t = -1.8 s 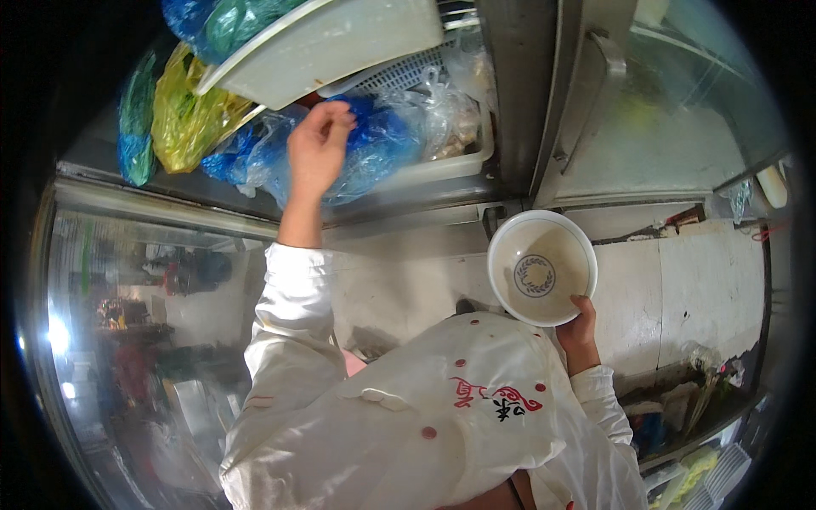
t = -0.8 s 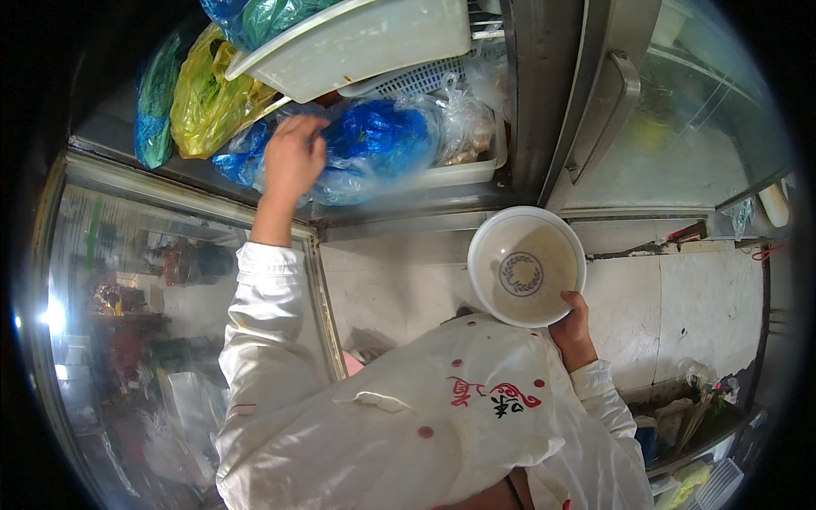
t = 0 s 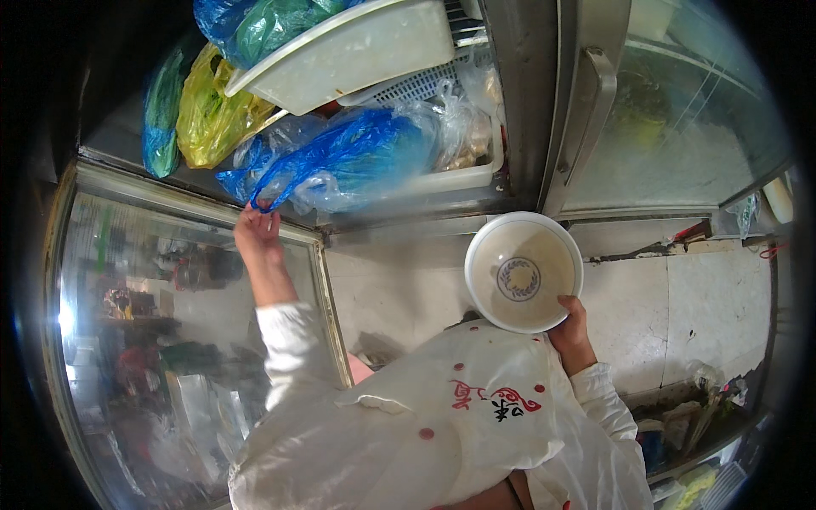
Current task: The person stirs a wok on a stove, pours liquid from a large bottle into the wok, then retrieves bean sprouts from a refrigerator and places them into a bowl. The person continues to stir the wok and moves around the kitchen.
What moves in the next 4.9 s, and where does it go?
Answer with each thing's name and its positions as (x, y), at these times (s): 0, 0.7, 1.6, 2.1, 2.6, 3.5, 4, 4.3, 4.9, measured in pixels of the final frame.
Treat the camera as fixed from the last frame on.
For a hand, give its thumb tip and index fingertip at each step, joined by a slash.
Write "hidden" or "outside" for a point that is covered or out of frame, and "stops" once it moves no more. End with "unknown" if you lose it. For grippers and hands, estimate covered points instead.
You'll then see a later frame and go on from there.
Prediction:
white bowl: (524, 273) (518, 277) (499, 271) (497, 264) (465, 258) (429, 224) (470, 239) (474, 239) (488, 249)
blue plastic bag of bean sprouts: (354, 153) (347, 163) (359, 160) (377, 157) (367, 154) (384, 176) stops
handful of bean sprouts: hidden hidden hidden hidden hidden (341, 144) (467, 225) (481, 254) (484, 252)
left hand: (255, 201)/(255, 190) (389, 191)/(389, 187) (384, 154)/(394, 139) (405, 145)/(409, 128) (387, 132)/(380, 132) (353, 149)/(325, 137) (459, 234)/(463, 201) (467, 263)/(495, 231) (403, 135)/(409, 127)
right hand: (563, 299)/(546, 278) (559, 301)/(541, 283) (547, 291)/(528, 273) (543, 280)/(521, 263) (515, 275)/(498, 256) (468, 238)/(467, 212) (496, 254)/(495, 225) (509, 261)/(506, 231) (533, 281)/(524, 248)

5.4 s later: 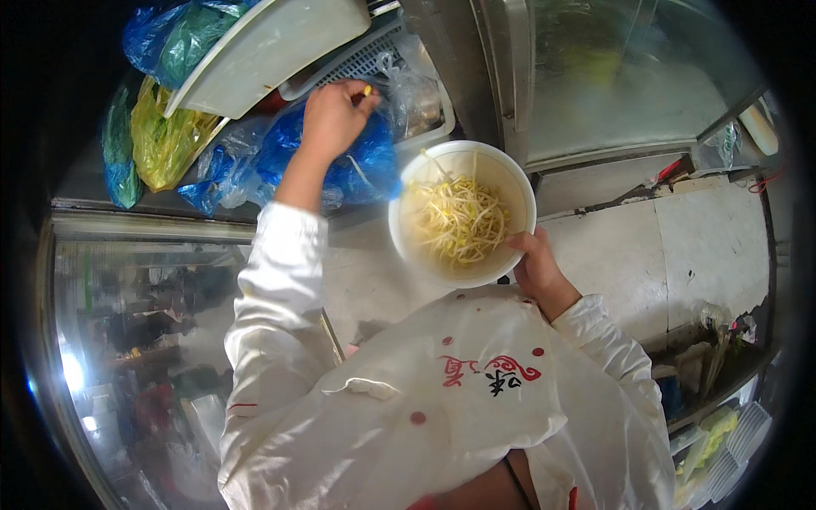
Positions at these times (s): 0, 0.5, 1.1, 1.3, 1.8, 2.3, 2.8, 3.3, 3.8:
blue plastic bag of bean sprouts: (344, 159) (344, 159) (314, 146) (322, 141) (324, 138) (321, 138) (328, 134) (332, 129) (363, 118)
left hand: (374, 109)/(373, 100) (351, 176)/(353, 166) (351, 186)/(360, 178) (287, 162)/(285, 143) (328, 153)/(325, 145) (311, 154)/(308, 141) (328, 140)/(316, 118) (326, 141)/(304, 127) (366, 110)/(356, 107)
right hand: (512, 239)/(498, 213) (505, 235)/(489, 209) (504, 236)/(491, 210) (505, 236)/(491, 208) (509, 236)/(493, 211) (510, 237)/(492, 210) (509, 236)/(491, 208) (512, 232)/(496, 208) (512, 217)/(489, 199)

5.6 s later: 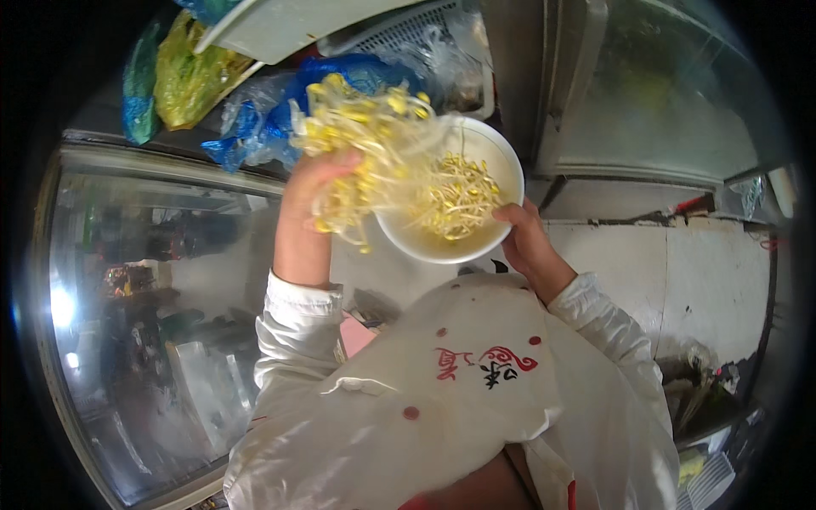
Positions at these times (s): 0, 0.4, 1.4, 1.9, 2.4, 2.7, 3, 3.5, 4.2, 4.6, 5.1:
white bowl: (453, 191) (460, 186) (642, 313) (723, 368) (775, 361) hidden hidden hidden hidden hidden hidden
handful of bean sprouts: (367, 147) (470, 179) hidden hidden hidden hidden hidden hidden hidden hidden hidden
left hand: (345, 155)/(357, 125) (459, 220)/(476, 160) (460, 247)/(458, 247) (589, 253)/(587, 253) (716, 253)/(708, 251) (778, 286)/(774, 285) (773, 275)/(769, 270) unknown
right hand: (499, 211)/(486, 183) (505, 214)/(496, 184) (612, 342)/(621, 312) (689, 381)/(697, 360) (753, 379)/(754, 369) (767, 379)/(766, 371) (782, 369)/(782, 362) unknown

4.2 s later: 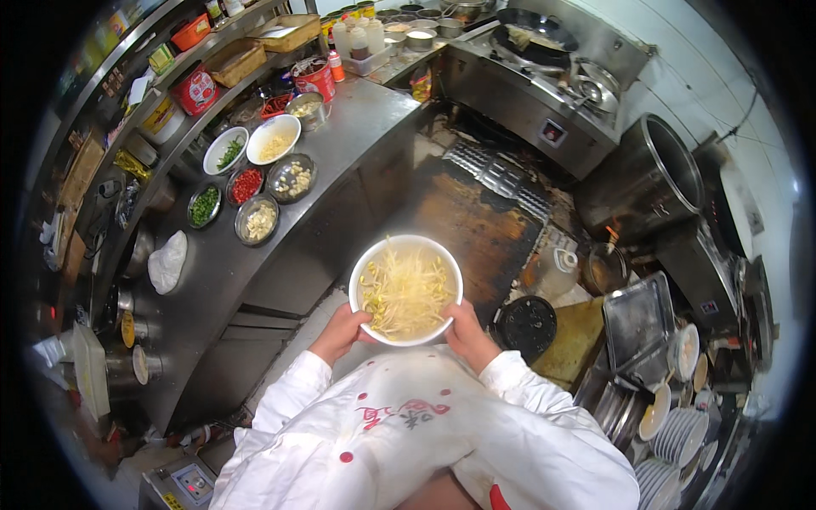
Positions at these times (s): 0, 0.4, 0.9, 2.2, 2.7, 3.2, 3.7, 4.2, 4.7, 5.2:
white bowl: (405, 291) (372, 146) (356, 103) (374, 88) stops
long metal ladle: (585, 98) (585, 98) (585, 98) (561, 49) (554, 53) (571, 61) (564, 49) (543, 46) (538, 33) (540, 47)
left hand: (370, 316)/(379, 303) (352, 181)/(357, 178) (352, 135)/(356, 138) (458, 148)/(458, 149) (440, 165)/(440, 169) (444, 150)/(446, 152) (473, 127)/(472, 131) (439, 191)/(437, 192) (450, 173)/(448, 176) (444, 182)/(445, 185)
right hand: (442, 310)/(433, 291) (447, 194)/(447, 193) (527, 157)/(523, 162) (581, 64)/(580, 56) (572, 62)/(569, 54) (576, 69)/(580, 62) (576, 65)/(579, 59) (561, 61)/(561, 56) (554, 47)/(552, 38) (560, 60)/(557, 53)

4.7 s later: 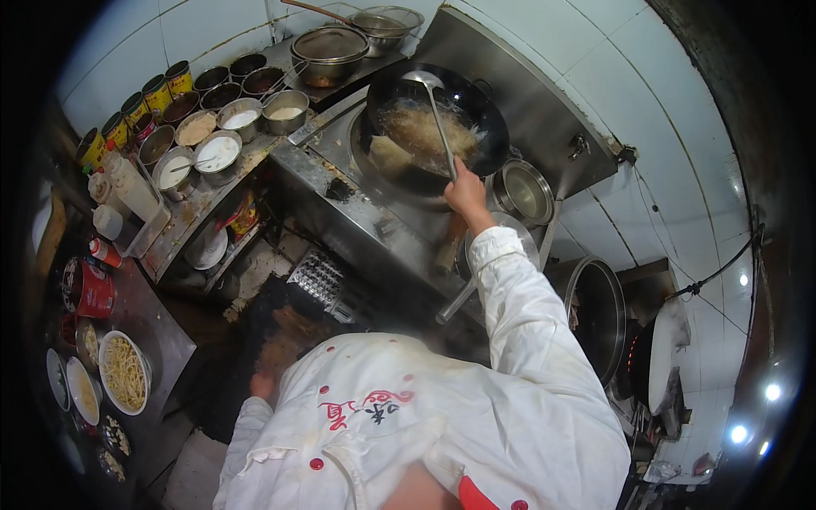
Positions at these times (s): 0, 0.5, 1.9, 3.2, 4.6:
long metal ladle: (440, 125) (437, 149) (497, 280) stops
left hand: (269, 374)/(268, 374) (263, 385)/(265, 386) (272, 346)/(274, 345) (222, 416)/(220, 409) (202, 466)/(201, 458)
right hand: (454, 183)/(458, 158) (458, 206)/(459, 185) (413, 399)/(404, 408) outside outside

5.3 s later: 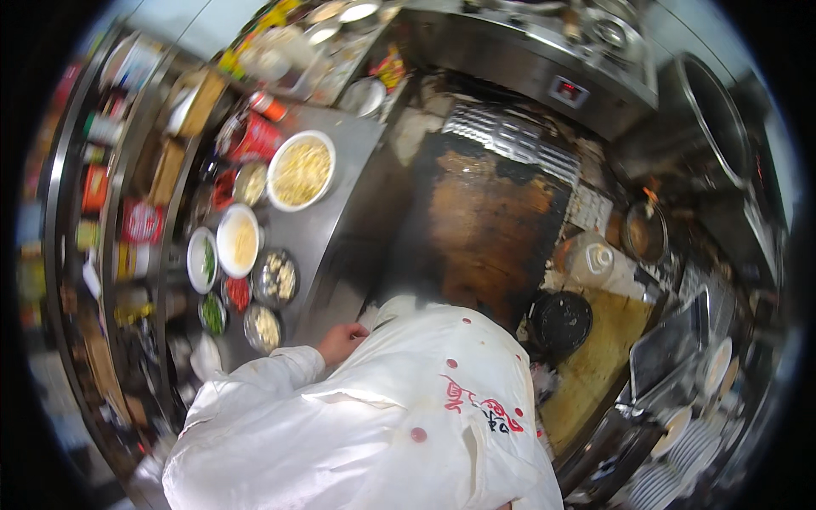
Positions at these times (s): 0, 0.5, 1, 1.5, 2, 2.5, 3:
left hand: (367, 340)/(367, 339) (402, 440)/(404, 436) (393, 456)/(398, 453) (371, 472)/(375, 469) (344, 471)/(346, 467) (302, 440)/(306, 441) (263, 447)/(265, 449)
right hand: (506, 406)/(506, 402) (536, 375)/(535, 371) (485, 390)/(485, 385) (421, 400)/(425, 395) (380, 392)/(385, 389) (294, 397)/(296, 391) (281, 416)/(280, 409)

